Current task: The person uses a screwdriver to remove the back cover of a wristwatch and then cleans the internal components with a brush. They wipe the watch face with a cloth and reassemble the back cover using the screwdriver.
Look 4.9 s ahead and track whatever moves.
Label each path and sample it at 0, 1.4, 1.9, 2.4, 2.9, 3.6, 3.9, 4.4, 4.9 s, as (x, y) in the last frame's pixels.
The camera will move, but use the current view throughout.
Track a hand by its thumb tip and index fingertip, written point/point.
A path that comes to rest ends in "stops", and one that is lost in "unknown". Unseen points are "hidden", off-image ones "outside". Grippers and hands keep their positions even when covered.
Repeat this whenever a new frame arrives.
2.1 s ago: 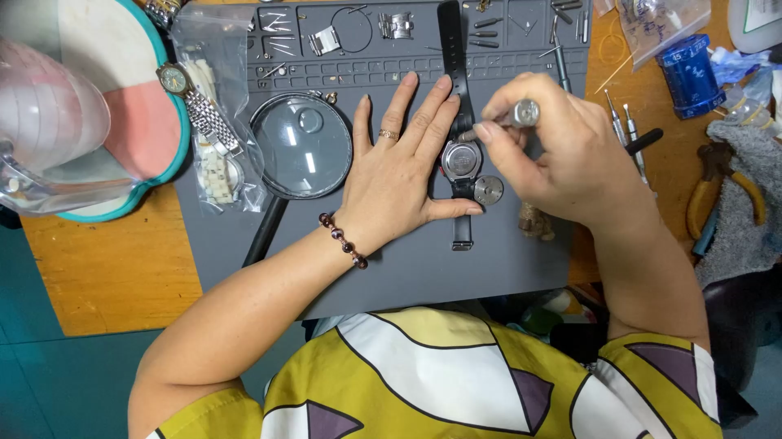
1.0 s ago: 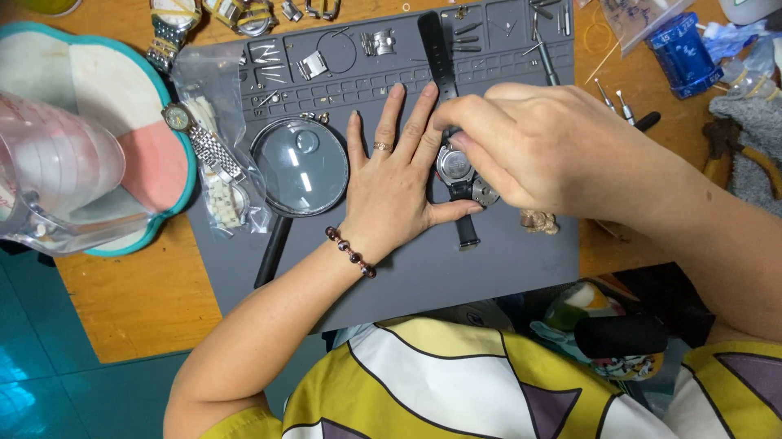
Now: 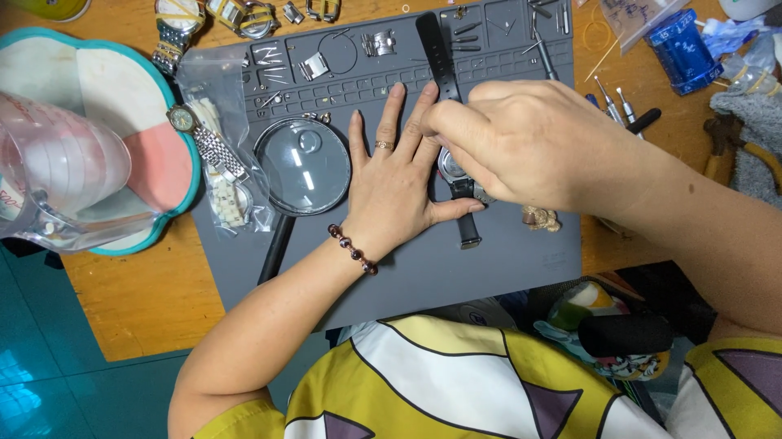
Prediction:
silver precision screwdriver with purple band: hidden hidden hidden hidden hidden (473, 139) (474, 141) (443, 149) (438, 153)
right hand: (458, 137)/(449, 126) (470, 148)/(449, 115) (456, 134)/(484, 128) (460, 146)/(454, 120) (503, 144)/(495, 138) (526, 145)/(511, 131) (484, 143)/(481, 141) (462, 148)/(468, 146) (466, 142)/(464, 147)

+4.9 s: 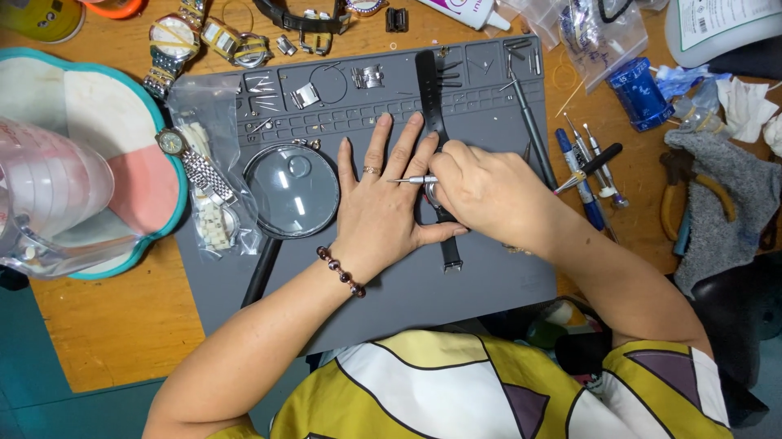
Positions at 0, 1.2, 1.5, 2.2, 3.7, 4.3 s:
wristwatch with black strap: (437, 191) (447, 198) (450, 190) (452, 190) (452, 187) (457, 182)
silver precision screwdriver with purple band: (423, 180) (432, 172) (508, 80) (484, 80) hidden (483, 224)
left hand: (468, 231)/(434, 134) (459, 241)/(437, 193) (460, 222)/(439, 188) (463, 226)/(456, 170) (460, 231)/(452, 158) (465, 222)/(467, 156)
right hand: (449, 171)/(448, 175) (448, 181)/(441, 167) (494, 88)/(500, 95) (483, 90)/(477, 85) (511, 196)/(501, 214) (488, 225)/(482, 203)

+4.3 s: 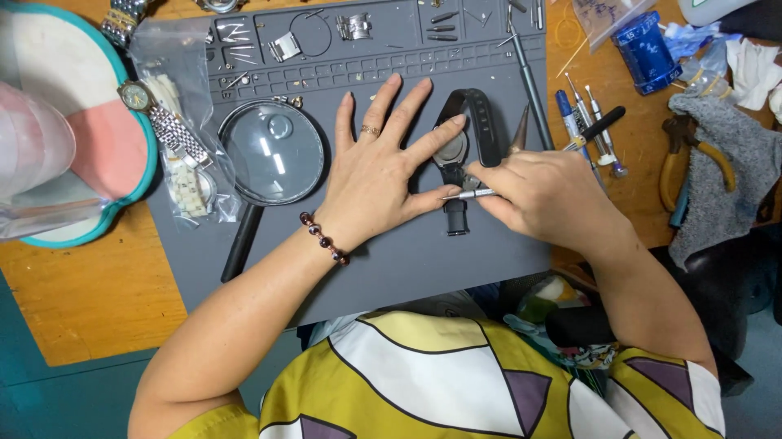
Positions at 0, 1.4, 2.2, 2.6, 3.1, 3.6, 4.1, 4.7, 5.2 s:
left hand: (457, 190)/(461, 117) (457, 187)/(445, 131) (453, 190)/(455, 112) stops
right hand: (482, 194)/(476, 170) (492, 168)/(489, 186) (479, 160)/(478, 176) (496, 162)/(486, 177) (498, 163)/(475, 159) (486, 168)/(473, 152) (477, 154)/(466, 144) (498, 155)/(497, 165) (493, 158)/(491, 166)

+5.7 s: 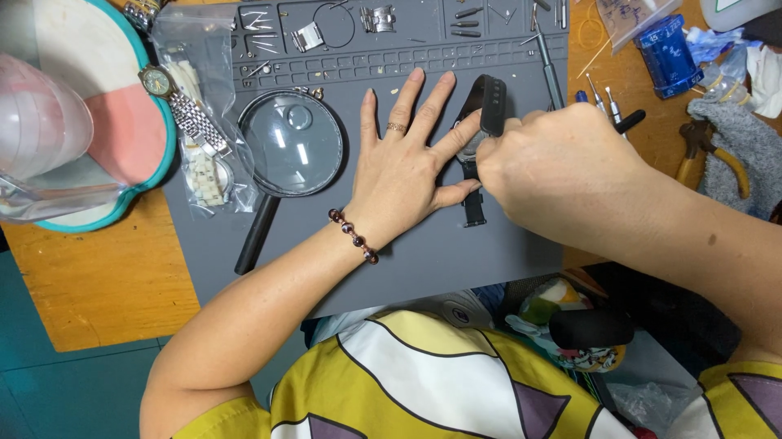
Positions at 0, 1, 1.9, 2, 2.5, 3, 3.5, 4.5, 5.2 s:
wristwatch with black strap: (469, 144) (470, 144) (470, 144) (470, 142) (475, 142) (477, 148) (478, 141) (483, 151) (453, 143)
silver precision screwdriver with purple band: hidden hidden hidden hidden (510, 152) (470, 158) (595, 25) (498, 118) (478, 99)
left hand: (477, 187)/(480, 111) (480, 188)/(484, 108) (479, 188)/(484, 107) (478, 188)/(485, 108) (481, 184)/(489, 109) (482, 181)/(490, 108) (482, 188)/(491, 108) (485, 186)/(487, 112) (456, 145)/(452, 105)
right hand: (523, 161)/(519, 171) (514, 163)/(513, 179) (508, 158)/(506, 161) (506, 139)/(494, 133) (533, 144)/(555, 157) (479, 165)/(478, 155) (563, 32)/(562, 30) (472, 144)/(496, 134) (475, 111)/(461, 103)

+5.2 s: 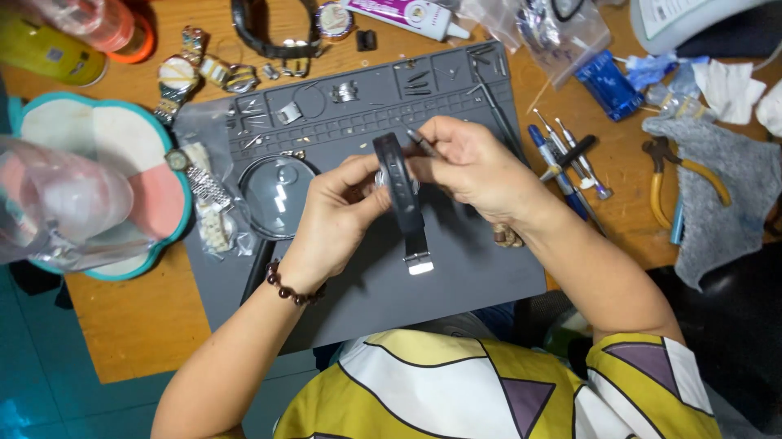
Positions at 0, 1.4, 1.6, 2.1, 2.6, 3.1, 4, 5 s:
wristwatch with black strap: (401, 185) (353, 169) (345, 170) (351, 173) (348, 168) (352, 172) (348, 171) (358, 177)
silver precision screwdriver with purple band: (428, 146) (435, 196) stops
dark grey slim screwdriver: (501, 119) (491, 92) (496, 102) (417, 156) (482, 104) (526, 60) (537, 78) (415, 174)
left hand: (403, 186)/(397, 156) (362, 173)/(362, 146) (360, 168)/(358, 145) (358, 169)/(341, 162) (352, 161)/(340, 154) (352, 164)/(345, 157) (357, 163)/(346, 158) (363, 173)/(347, 162)
right hand: (409, 159)/(396, 154) (489, 110)/(495, 110) (495, 119)/(507, 115) (432, 160)/(423, 152) (504, 107)/(465, 90) (538, 64)/(508, 45) (509, 78)/(498, 73) (446, 179)/(414, 163)

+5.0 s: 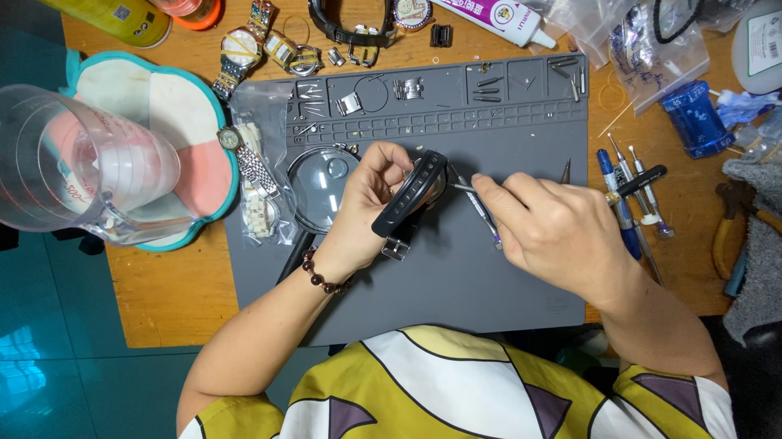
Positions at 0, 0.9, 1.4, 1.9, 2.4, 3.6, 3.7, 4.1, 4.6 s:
wristwatch with black strap: (418, 189) (417, 195) (424, 191) (426, 193) (412, 184) (421, 180) (425, 178) (406, 172) (395, 168)
dark grey slim screwdriver: (474, 190) (471, 193) (471, 189) (470, 191) (476, 177) (465, 192) (466, 194) (448, 202) (419, 241)
left hand: (425, 186)/(407, 170) (424, 185)/(431, 151) (429, 183)/(435, 154) (422, 188)/(432, 155) (423, 173)/(423, 149) (419, 173)/(407, 133) (415, 168)/(419, 141) (392, 160)/(400, 134) (395, 153)/(394, 143)
right hand: (509, 204)/(478, 181) (488, 190)/(476, 185) (501, 195)/(480, 182) (488, 194)/(472, 183) (486, 180)/(466, 172) (483, 200)/(474, 195) (476, 199)/(472, 195) (460, 204)/(448, 199) (423, 247)/(427, 238)

